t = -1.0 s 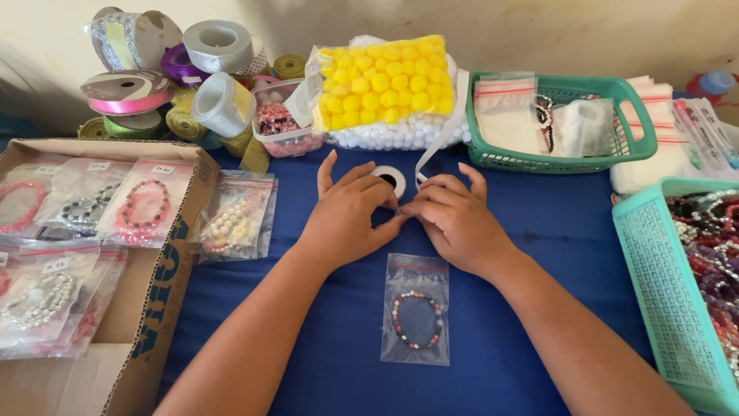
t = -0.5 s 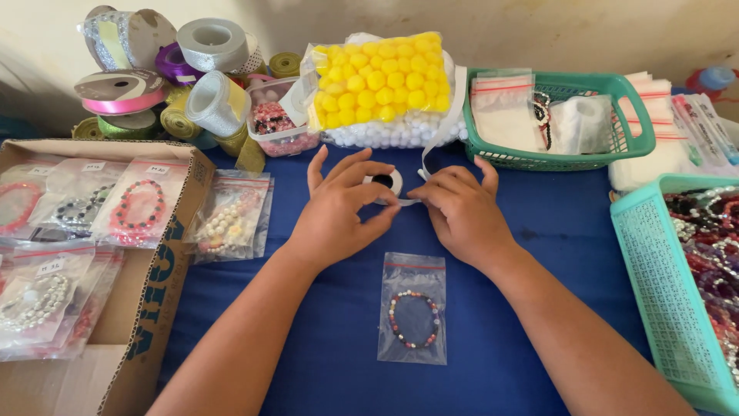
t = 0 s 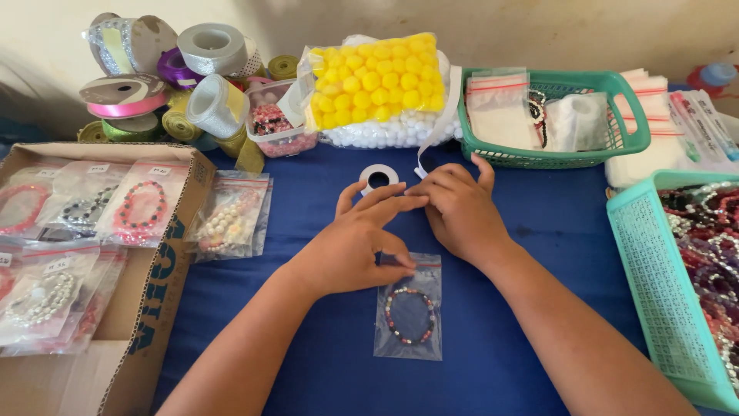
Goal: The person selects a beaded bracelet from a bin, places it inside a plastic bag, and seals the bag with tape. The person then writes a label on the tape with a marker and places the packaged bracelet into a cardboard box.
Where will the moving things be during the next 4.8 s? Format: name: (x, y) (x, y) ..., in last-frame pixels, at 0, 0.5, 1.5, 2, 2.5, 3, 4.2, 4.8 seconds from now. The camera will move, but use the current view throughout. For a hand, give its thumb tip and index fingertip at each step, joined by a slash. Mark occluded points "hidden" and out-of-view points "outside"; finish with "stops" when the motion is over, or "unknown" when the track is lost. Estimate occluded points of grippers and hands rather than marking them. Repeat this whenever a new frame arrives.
clear zip bag with dark beaded bracelet: (409, 307) (409, 307) (438, 286) stops
black marker with white end: hidden hidden (497, 198) (450, 248) (473, 250) (510, 229) (478, 270) (475, 268)
white marker cap: hidden hidden (474, 179) (395, 250) (412, 263) (390, 252) stops
left hand: (401, 279)/(402, 273) (402, 308)/(407, 287) (423, 314)/(420, 244) (402, 257)/(399, 247) (417, 271)/(412, 262) (402, 261)/(393, 242) (409, 261)/(389, 261) (408, 262)/(388, 262)
right hand: (426, 202)/(413, 197) (428, 202)/(412, 196) (508, 215)/(518, 210) (451, 258)/(462, 238) (451, 252)/(443, 254) (490, 226)/(476, 214) (431, 267)/(431, 264) (429, 269)/(431, 267)

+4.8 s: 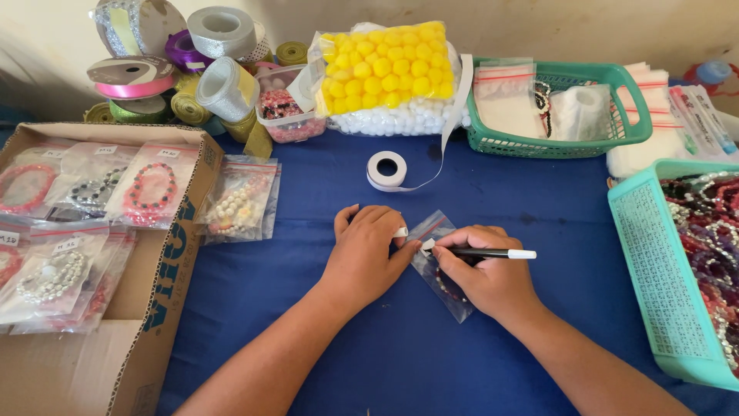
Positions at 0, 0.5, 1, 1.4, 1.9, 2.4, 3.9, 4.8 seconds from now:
white marker cap: (401, 232) (401, 231) (402, 231) (401, 232) (402, 232) (402, 232) (407, 229) (420, 234)
left hand: (417, 244)/(397, 244) (416, 244)/(397, 245) (423, 245)/(395, 244) (423, 246)/(395, 244) (422, 247)/(395, 245) (423, 246)/(395, 244) (414, 239)/(414, 225) (423, 254)/(419, 225)
right hand: (438, 252)/(440, 250) (442, 251)/(444, 249) (444, 249)/(446, 246) (441, 251)/(443, 249) (443, 251)/(445, 251) (443, 249)/(443, 246) (464, 241)/(462, 239) (450, 262)/(449, 247)

